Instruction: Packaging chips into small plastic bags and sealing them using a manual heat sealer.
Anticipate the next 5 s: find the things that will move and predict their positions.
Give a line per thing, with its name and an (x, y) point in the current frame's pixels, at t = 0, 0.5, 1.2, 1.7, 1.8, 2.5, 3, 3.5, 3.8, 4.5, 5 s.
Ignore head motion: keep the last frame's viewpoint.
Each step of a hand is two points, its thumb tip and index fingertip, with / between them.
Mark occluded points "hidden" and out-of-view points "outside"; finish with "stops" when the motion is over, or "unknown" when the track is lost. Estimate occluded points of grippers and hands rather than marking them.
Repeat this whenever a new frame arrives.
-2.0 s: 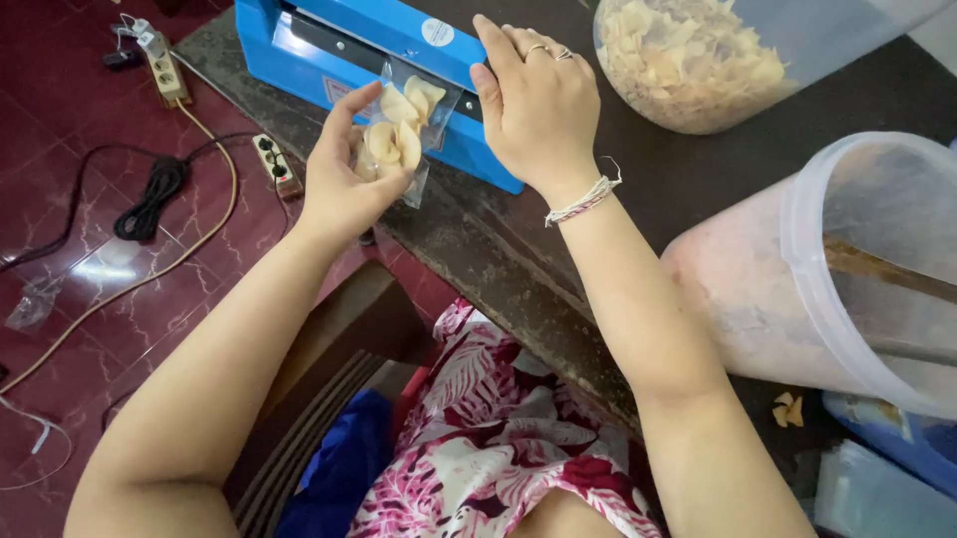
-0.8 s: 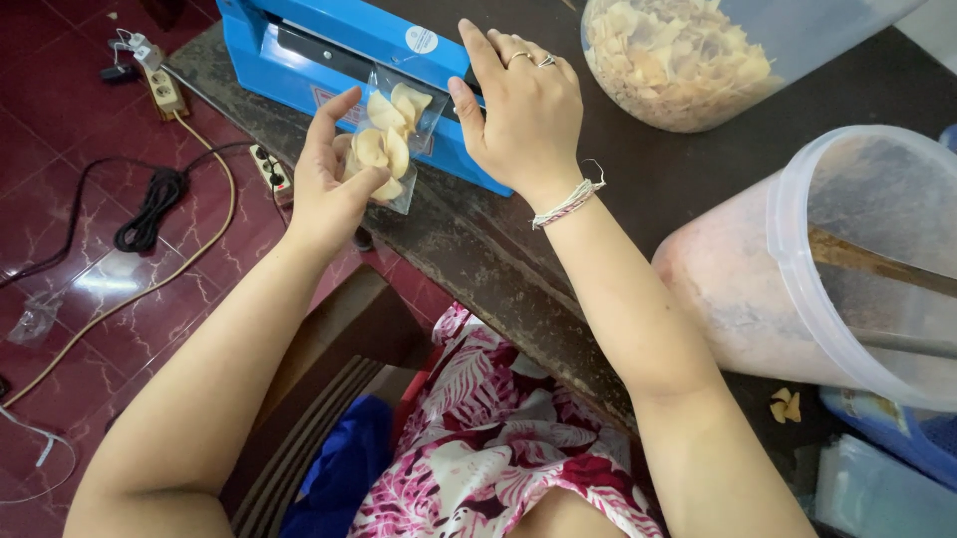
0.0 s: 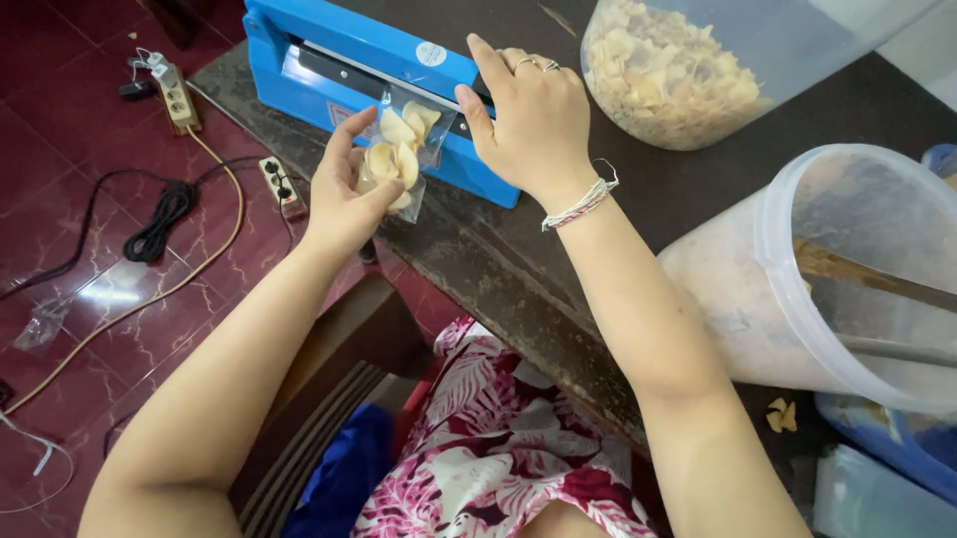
blue heat sealer: (381, 93) (397, 90) (401, 97) stops
small clear bag of chips: (402, 149) (404, 145) (403, 146) (403, 145) (404, 145) (403, 145) (402, 145) (403, 144) (400, 142) (453, 176) (558, 284)
left hand: (396, 179)/(376, 113) (401, 179)/(379, 114) (397, 182)/(378, 113) (400, 188)/(373, 111) (401, 189)/(375, 113) (399, 189)/(370, 111) (397, 189)/(368, 110) (398, 189)/(369, 113) (398, 185)/(370, 110) (441, 224)/(417, 140) (531, 334)/(526, 248)
right hand: (464, 87)/(474, 38) (497, 21)/outside (469, 89)/(471, 65) (447, 95)/(479, 50) (445, 92)/(473, 51) (440, 81)/(461, 40) (445, 72)/(460, 39) (446, 71)/(454, 44) (443, 66)/(450, 43) (506, 107)/(514, 77) (628, 260)/(620, 236)

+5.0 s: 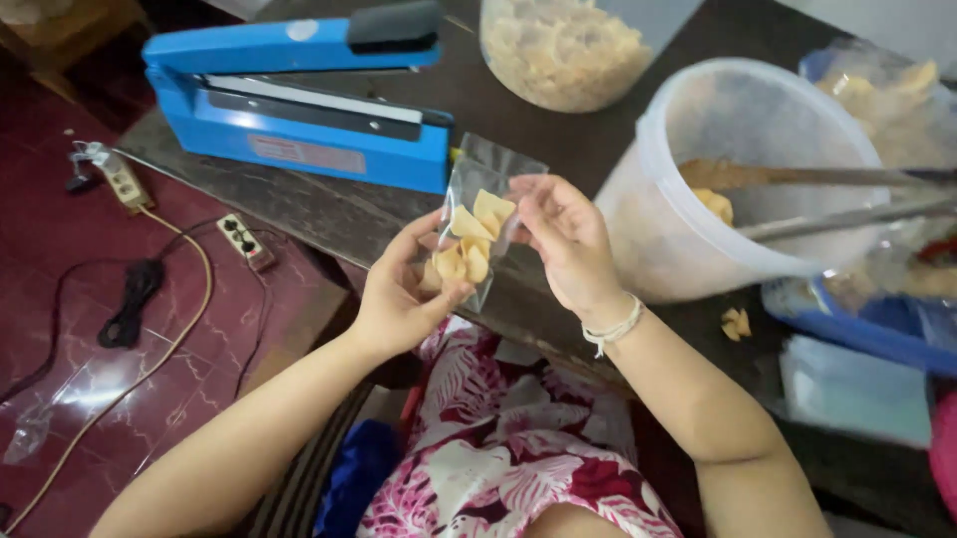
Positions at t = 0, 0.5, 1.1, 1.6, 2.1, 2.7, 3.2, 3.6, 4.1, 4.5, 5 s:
small clear bag of chips: (476, 236) (651, 404) (769, 488) (768, 427) (840, 389) outside (954, 281) (915, 263) (899, 259) (903, 237) (947, 276)
small clear bag of chips: hidden (852, 268) (852, 268) (852, 268) (852, 268) (852, 268) (852, 268) (852, 268) (834, 247) (841, 234) (853, 245)
left hand: (466, 289)/(442, 213) (626, 364)/(610, 305) (701, 415)/(709, 408) (690, 378)/(684, 365) (722, 361)/(724, 353) (717, 338)/(724, 319) (708, 347)/(718, 325) (729, 365)/(742, 339) (809, 369)/(885, 324) (810, 376)/(888, 327) (802, 370)/(885, 327)
right hand: (524, 196)/(517, 180) (648, 335)/(643, 333) (732, 407)/(725, 404) (739, 373)/(735, 372) (753, 385)/(739, 363) outside (854, 312)/outside (830, 287)/(925, 257) (802, 278)/(885, 258) (811, 253)/outside (907, 304)/(937, 266)

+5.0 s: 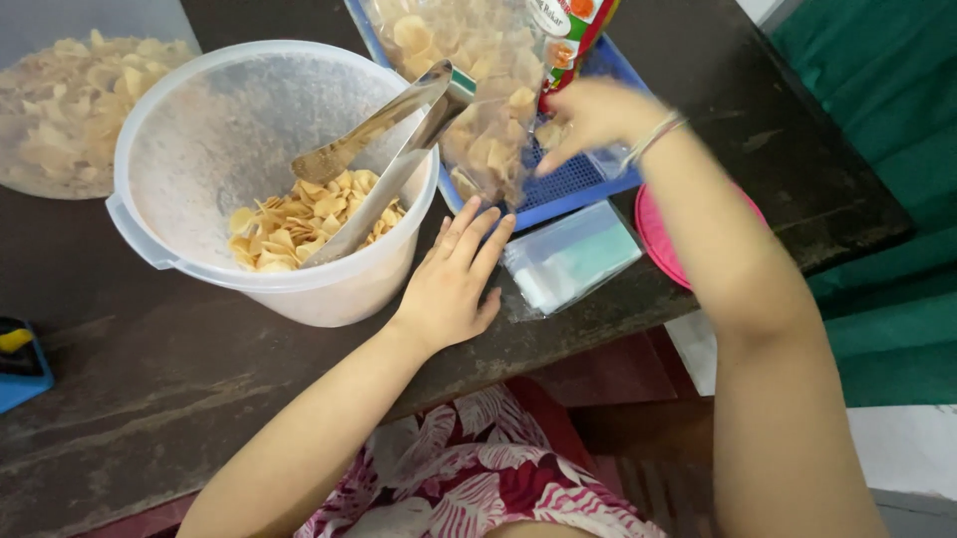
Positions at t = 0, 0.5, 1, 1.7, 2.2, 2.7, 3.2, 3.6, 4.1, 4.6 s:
small clear bag of chips: (553, 134) (569, 123) (591, 138) (565, 154) (549, 163) stops
small clear bag of chips: (470, 149) (470, 149) (470, 149) (470, 149) (490, 155) (480, 158) (478, 169) stops
left hand: (496, 290)/(510, 220) (493, 288)/(507, 218) (497, 279)/(508, 215) (499, 276)/(514, 216) (499, 275)/(513, 216) (498, 270)/(511, 212) (516, 280)/(517, 278) (523, 274)/(522, 271) (532, 280)/(531, 271) (516, 279)/(514, 278)
right hand: (538, 170)/(543, 120) (596, 104)/(615, 90) (587, 65)/(587, 68) (487, 205)/(511, 119) (509, 131)/(512, 127) (509, 172)/(515, 128) (561, 263)/(554, 241) (551, 269)/(547, 238) (549, 260)/(550, 232) (544, 263)/(541, 238)

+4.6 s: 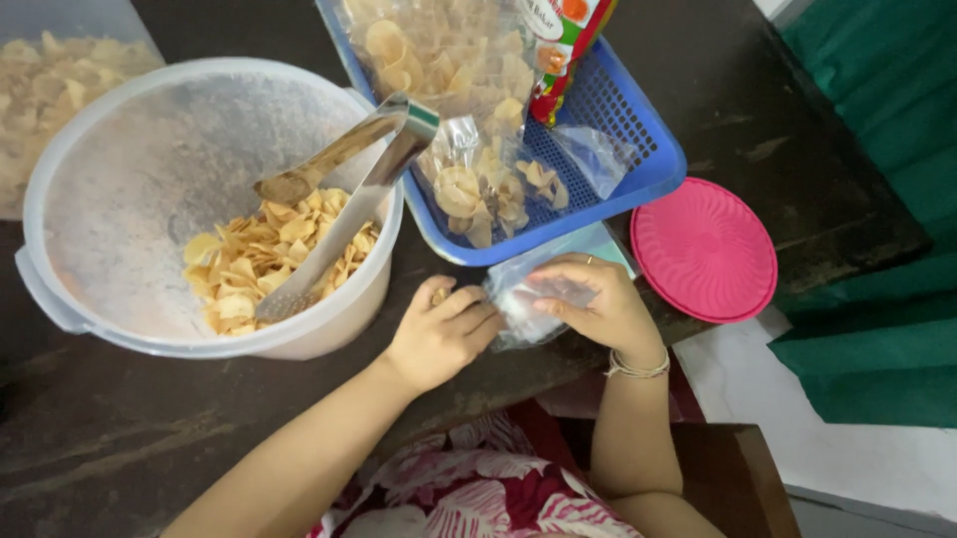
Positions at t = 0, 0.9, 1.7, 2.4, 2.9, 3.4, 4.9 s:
small empty clear plastic bag: (526, 296) (459, 336) (283, 451) (220, 474) (232, 490) (198, 508) (192, 491)
left hand: (500, 320)/(499, 317) (396, 346)/(397, 357) (215, 505)/(167, 448) (210, 471)/(180, 461) (236, 535)/(201, 469) (194, 498)/(176, 461) (195, 498)/(191, 490)
right hand: (530, 305)/(527, 278) (466, 350)/(461, 311) (336, 421)/(333, 413) (253, 480)/(243, 449) (260, 460)/(254, 434) (228, 491)/(219, 465) (202, 511)/(214, 510)

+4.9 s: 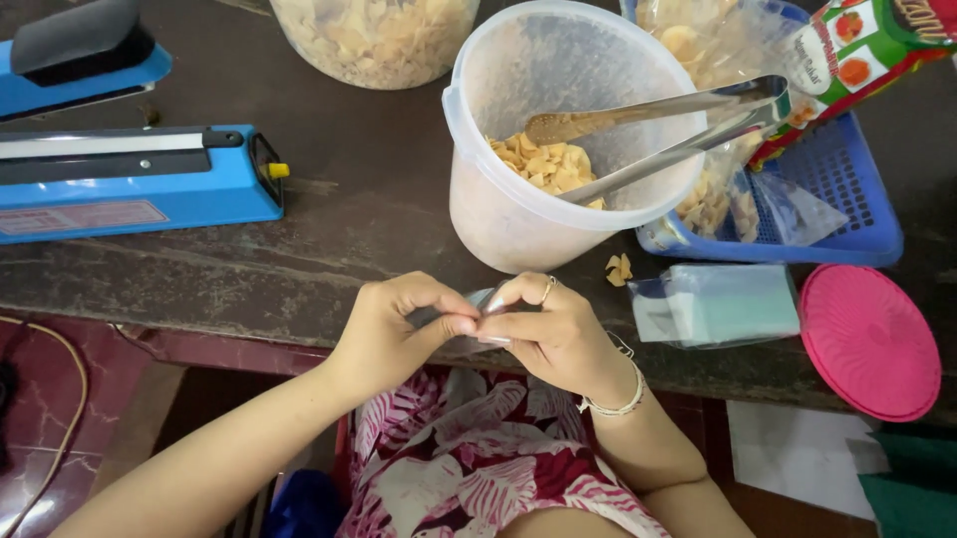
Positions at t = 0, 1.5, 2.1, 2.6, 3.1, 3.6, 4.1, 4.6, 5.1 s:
small empty clear plastic bag: (478, 314) (467, 300) (503, 272) (499, 286) (490, 345) (495, 346) (477, 305) (480, 301) (483, 299)
metal tongs: (665, 130) (665, 130) (637, 153) (656, 126) (627, 149) (600, 130) (635, 112) (617, 128) (691, 126)
translucent plastic bucket of chips: (568, 134) (568, 134) (566, 146) (556, 143) (541, 182) (548, 184) (548, 162) (545, 160) (553, 161)
left hand: (480, 319)/(479, 313) (462, 295)/(458, 292) (505, 264)/(486, 261) (521, 308)/(502, 290) (521, 352)/(519, 350) (528, 358)/(520, 354) (517, 327)/(496, 322) (521, 315)/(505, 317) (532, 313)/(514, 312)
right hand: (484, 330)/(482, 336) (526, 325)/(518, 305) (632, 205)/(629, 105) (652, 146)/(659, 93) (678, 95)/(648, 138) (632, 85)/(605, 115) (642, 117)/(620, 78) (641, 112)/(611, 120) (732, 120)/(725, 153)

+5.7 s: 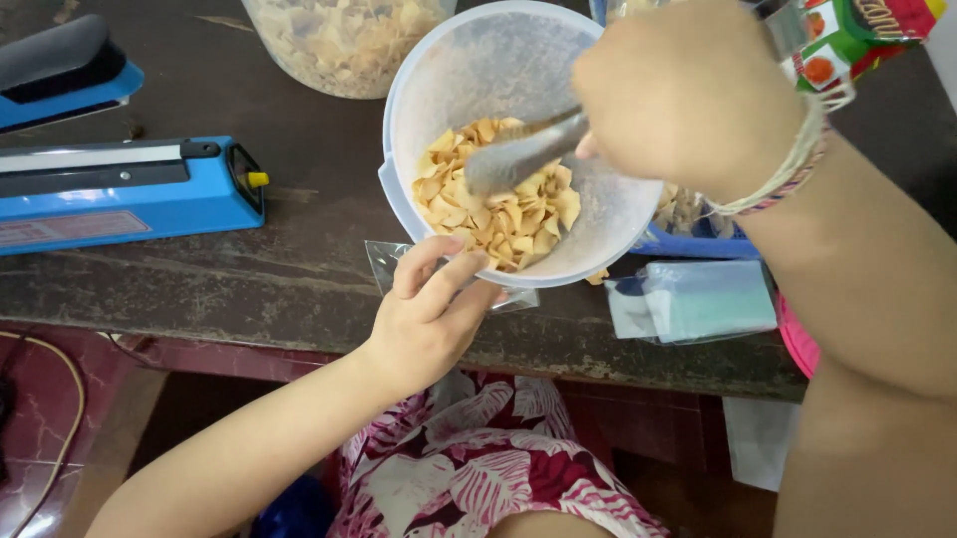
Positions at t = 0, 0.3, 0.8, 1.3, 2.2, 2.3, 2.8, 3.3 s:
small empty clear plastic bag: (452, 279) (448, 282) (451, 279) (435, 218) (405, 256) (399, 261) (357, 263) (355, 265)
metal tongs: (613, 117) (634, 86) (620, 95) (663, 79) (579, 91) (589, 92) (567, 81) (561, 82)
translucent plastic bucket of chips: (520, 146) (523, 151) (521, 147) (529, 134) (524, 122) stops
left hand: (502, 290)/(484, 290) (499, 291)/(480, 296) (499, 285)/(483, 290) (511, 220)/(486, 225) (407, 250)/(398, 250) (400, 256)/(393, 255) (358, 262)/(353, 265) (354, 265)/(350, 269)
right hand: (587, 139)/(645, 108) (639, 60)/(636, 91) (625, 73)/(617, 99) (670, 92)/(688, 51) (581, 121)/(587, 85) (601, 103)/(618, 73) (577, 75)/(533, 57) (564, 87)/(531, 68)

